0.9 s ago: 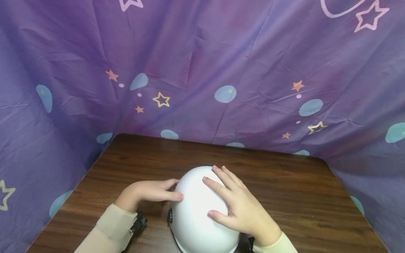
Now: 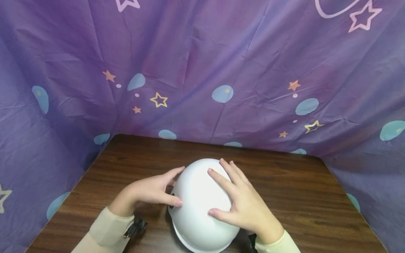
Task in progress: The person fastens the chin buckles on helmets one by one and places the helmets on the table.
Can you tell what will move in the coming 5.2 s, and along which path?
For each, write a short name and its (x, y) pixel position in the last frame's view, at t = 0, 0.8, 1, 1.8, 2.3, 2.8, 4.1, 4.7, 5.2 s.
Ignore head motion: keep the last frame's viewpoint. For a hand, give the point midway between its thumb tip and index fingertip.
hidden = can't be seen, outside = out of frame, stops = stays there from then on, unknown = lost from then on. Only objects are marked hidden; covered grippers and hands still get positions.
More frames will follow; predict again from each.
white helmet with chin strap: (205, 205) (208, 198) (208, 197) (219, 199) (218, 197) (217, 198) (220, 205) (215, 202) (215, 200)
left hand: (189, 180) (198, 180) (200, 184) (217, 198) (208, 185) (199, 186) (218, 207) (206, 184) (202, 191)
right hand: (214, 188) (219, 188) (219, 190) (226, 188) (226, 187) (228, 187) (214, 203) (213, 200) (218, 196)

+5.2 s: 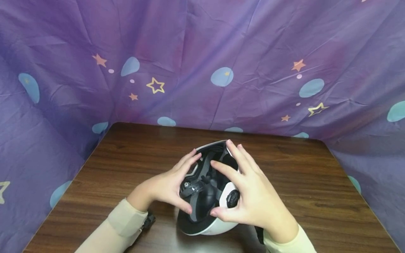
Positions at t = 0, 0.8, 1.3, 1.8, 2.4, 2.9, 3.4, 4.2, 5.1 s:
white helmet with chin strap: (215, 188) (222, 189) (222, 189) (218, 186) (221, 185) (223, 187) (225, 186) (223, 185) (224, 182)
left hand: (202, 179) (208, 185) (207, 181) (204, 177) (208, 180) (209, 182) (205, 169) (192, 157) (188, 156)
right hand: (217, 185) (232, 179) (236, 176) (234, 180) (236, 177) (219, 183) (194, 203) (190, 207) (192, 206)

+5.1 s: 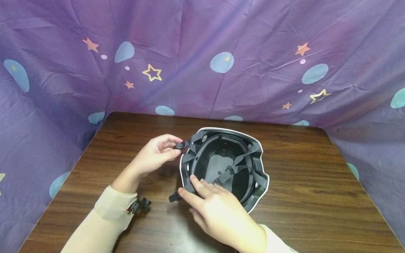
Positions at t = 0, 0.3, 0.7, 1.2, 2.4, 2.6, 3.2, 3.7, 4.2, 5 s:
left hand: (187, 147) (184, 141) (174, 127) (179, 131) (204, 159) (206, 161) (211, 162) (211, 162) (213, 164) (214, 166)
right hand: (192, 196) (192, 195) (193, 195) (196, 199) (220, 171) (228, 161) (228, 164) (225, 165) stops

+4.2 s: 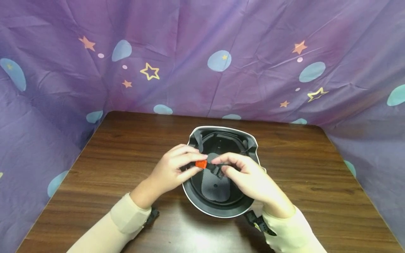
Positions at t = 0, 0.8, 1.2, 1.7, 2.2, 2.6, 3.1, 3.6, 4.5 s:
white helmet with chin strap: (222, 171) (223, 172) (224, 172) (224, 172) (224, 172) (225, 171) (221, 172) (220, 168) (217, 164)
left hand: (211, 162) (212, 164) (212, 166) (213, 169) (213, 167) (213, 167) (209, 157) (194, 143) (190, 139)
right hand: (223, 164) (220, 162) (219, 163) (214, 167) (216, 165) (218, 165) (234, 152) (236, 148) (229, 153)

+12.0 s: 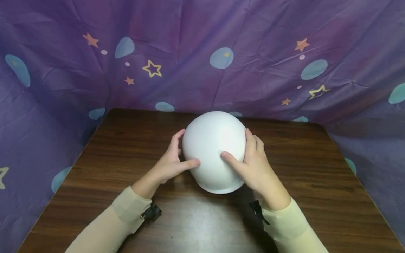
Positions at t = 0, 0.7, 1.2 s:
white helmet with chin strap: (215, 152) (215, 157) (213, 162)
right hand: (241, 140) (241, 148) (236, 155)

